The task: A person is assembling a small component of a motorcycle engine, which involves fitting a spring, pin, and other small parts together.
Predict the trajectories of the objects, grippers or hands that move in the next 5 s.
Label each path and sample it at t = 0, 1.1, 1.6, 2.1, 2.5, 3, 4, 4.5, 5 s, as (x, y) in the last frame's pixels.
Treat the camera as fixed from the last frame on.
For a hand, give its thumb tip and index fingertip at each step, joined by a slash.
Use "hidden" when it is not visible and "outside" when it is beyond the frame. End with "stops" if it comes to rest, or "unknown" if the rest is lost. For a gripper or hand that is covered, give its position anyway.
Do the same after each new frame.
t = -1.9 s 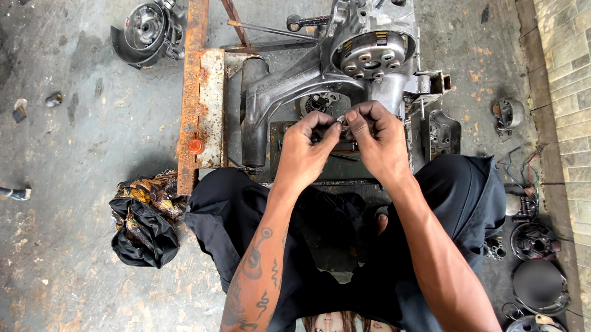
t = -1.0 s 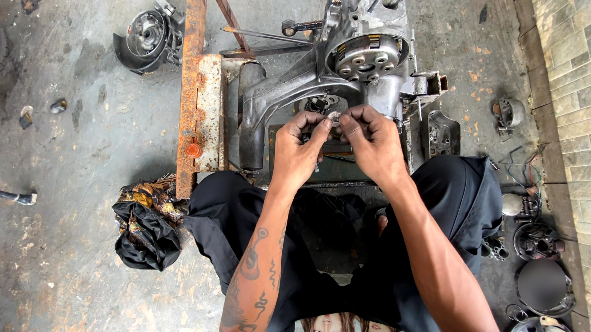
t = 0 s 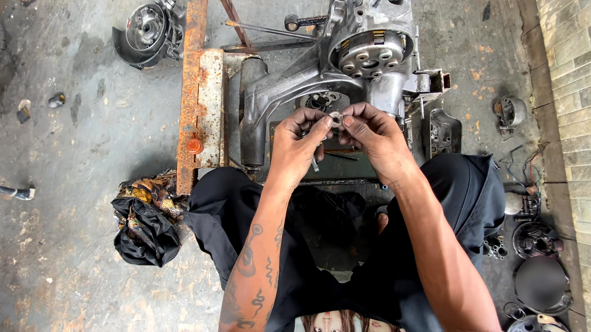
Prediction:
small silver metal housing with lever: (312, 136) (316, 135) (313, 133) (314, 133) (325, 142) (324, 140) (313, 136) stops

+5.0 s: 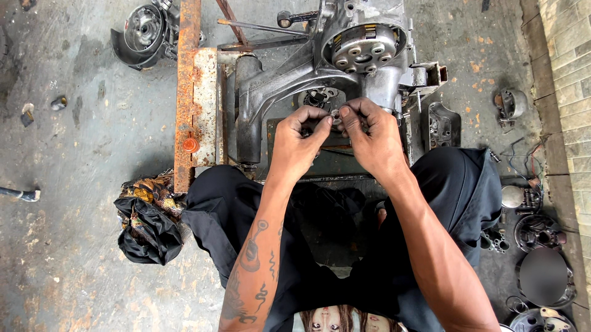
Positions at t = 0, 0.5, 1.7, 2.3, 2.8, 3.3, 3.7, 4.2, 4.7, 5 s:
small round metal washer: (336, 115) (332, 113) (333, 112) (333, 111) (331, 108) (347, 106) (343, 104) (331, 113) stops
small silver metal housing with lever: (308, 131) (307, 131) (307, 131) (309, 130) (312, 131) (308, 120) (309, 109) (311, 110) (320, 122) (319, 124)
left hand: (329, 121)/(331, 121) (326, 118)/(330, 120) (327, 117)/(329, 122) (329, 119)/(331, 126) (324, 114)/(328, 122) (301, 120)/(305, 95) (304, 105)/(301, 89) (304, 104)/(305, 83) (316, 111)/(330, 109) (331, 116)/(334, 117)
right hand: (347, 107)/(340, 116) (340, 111)/(339, 117) (342, 116)/(339, 115) (343, 113)/(341, 116) (348, 108)/(334, 109) (357, 101)/(349, 97) (345, 106)/(347, 100) (340, 112)/(342, 108) (340, 109)/(334, 102) (342, 109)/(342, 94)

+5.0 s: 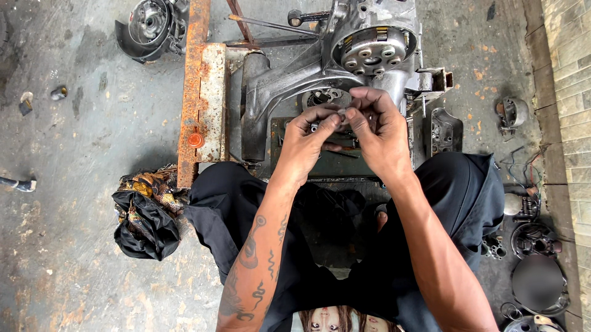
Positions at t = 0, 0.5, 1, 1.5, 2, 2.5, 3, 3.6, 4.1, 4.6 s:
small round metal washer: (343, 113) (342, 113) (336, 117) (335, 118) (337, 116) (336, 116) (331, 111) (335, 120) (352, 108) (339, 112)
small silver metal housing with lever: (328, 123) (328, 115) (329, 116) (328, 116) (328, 115) (328, 114) (323, 111) (328, 118) (326, 112) (320, 120)
left hand: (341, 115)/(343, 117) (329, 131)/(334, 95) (327, 127)/(334, 95) (327, 126)/(333, 94) (329, 121)/(337, 93) (328, 120)/(339, 94) (323, 118)/(335, 91) (326, 123)/(342, 95) (322, 118)/(334, 99) (332, 112)/(335, 113)
right hand: (351, 109)/(353, 94) (351, 111)/(347, 105) (345, 111)/(337, 105) (344, 110)/(337, 105) (345, 110)/(339, 103) (345, 111)/(339, 103) (337, 120)/(338, 108) (338, 123)/(342, 113) (359, 108)/(357, 100) (351, 109)/(348, 106)

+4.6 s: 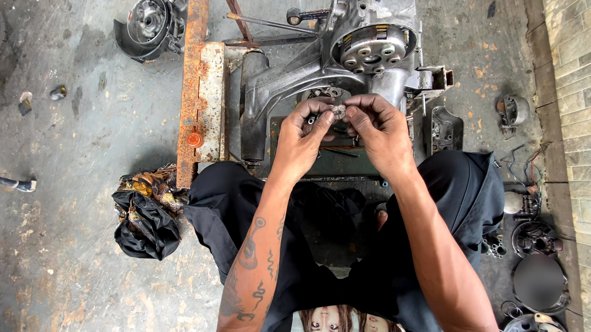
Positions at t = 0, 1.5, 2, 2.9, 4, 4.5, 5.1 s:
small silver metal housing with lever: (319, 119) (315, 122) (310, 124) (323, 123) (325, 125) (331, 121) (338, 127)
black cloth rag: hidden (321, 206) (325, 210) (326, 197) (348, 154) (335, 167) (334, 180)
left hand: (331, 111)/(334, 112) (332, 117)/(333, 111) (327, 116)/(330, 110) (335, 114)/(338, 111) (344, 116)/(346, 113) (329, 106)/(332, 103) (340, 112)/(342, 110)
right hand: (350, 108)/(348, 105) (335, 204)/(334, 195) (349, 188)/(359, 192) (365, 190)/(346, 197) (382, 127)/(390, 121) (359, 139)/(342, 146) (347, 169)/(338, 170)

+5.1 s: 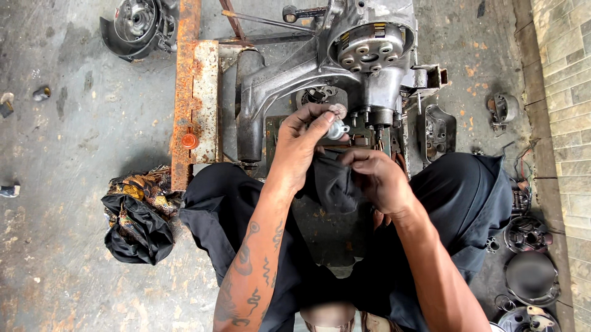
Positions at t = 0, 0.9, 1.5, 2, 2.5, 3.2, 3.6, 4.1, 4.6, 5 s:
small round metal washer: (338, 111) (355, 133) (358, 130) (360, 131) (355, 128) (348, 127) (346, 120) (343, 122) (352, 134) (363, 134)
small silver metal housing with lever: (336, 129) hidden hidden hidden hidden (325, 134) (336, 134) (335, 135) (339, 142) (335, 141)
black cloth rag: (333, 182) (345, 166) (348, 169) (347, 170) (348, 166) (357, 160) (346, 163) (346, 175) (357, 162) (353, 171)
left hand: (338, 114)/(340, 112) (349, 134)/(349, 132) (351, 134)/(349, 135) (353, 134)/(351, 135) (348, 130)/(346, 133) (342, 127)/(342, 130) (342, 125)/(340, 131) (335, 118)/(335, 123) (343, 128)/(343, 131) (359, 140)/(357, 135)
right hand: (345, 170)/(336, 172) (358, 139)/(360, 142) (366, 133)/(362, 141) (364, 140)/(365, 148) (371, 131)/(360, 135) (389, 128)/(357, 132) (354, 148)/(356, 135) (362, 151)/(359, 153) (377, 140)/(373, 145) (364, 138)/(364, 142)

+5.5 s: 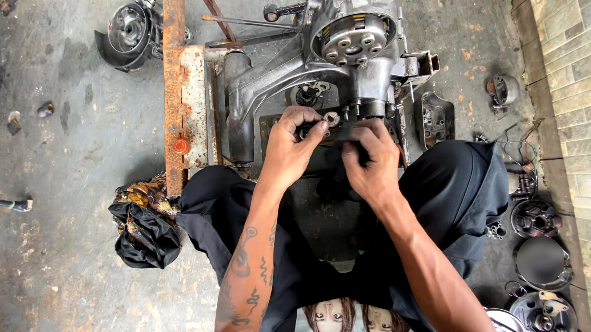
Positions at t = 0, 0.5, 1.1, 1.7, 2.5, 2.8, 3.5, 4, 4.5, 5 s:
small round metal washer: (331, 119) (334, 120) (338, 123) (342, 129) (334, 123) (339, 125) (335, 132) (337, 129) (336, 128) (319, 117)
small silver metal housing with lever: (314, 132) (311, 132) (312, 135) (319, 137) (326, 140) (333, 144) (330, 145) (329, 144) (330, 144) (317, 134)
black cloth rag: (339, 161) (342, 159) (344, 156) (345, 164) (348, 165) (346, 166) (344, 162) (342, 163) (344, 164) (339, 186)
left hand: (324, 123)/(325, 122) (326, 123)/(325, 122) (330, 125)/(330, 125) (333, 129)/(335, 127) (334, 128)/(334, 130) (338, 128)/(339, 131) (333, 126)/(336, 136) (333, 123)/(336, 133) (332, 124)/(334, 135) (317, 113)/(321, 120)
right hand: (346, 138)/(343, 137) (349, 135)/(350, 135) (359, 133)/(361, 134) (353, 134)/(359, 141) (355, 128)/(358, 135) (350, 131)/(355, 135) (340, 137)/(350, 136) (337, 138)/(346, 136) (343, 137)/(352, 140) (328, 160)/(337, 171)

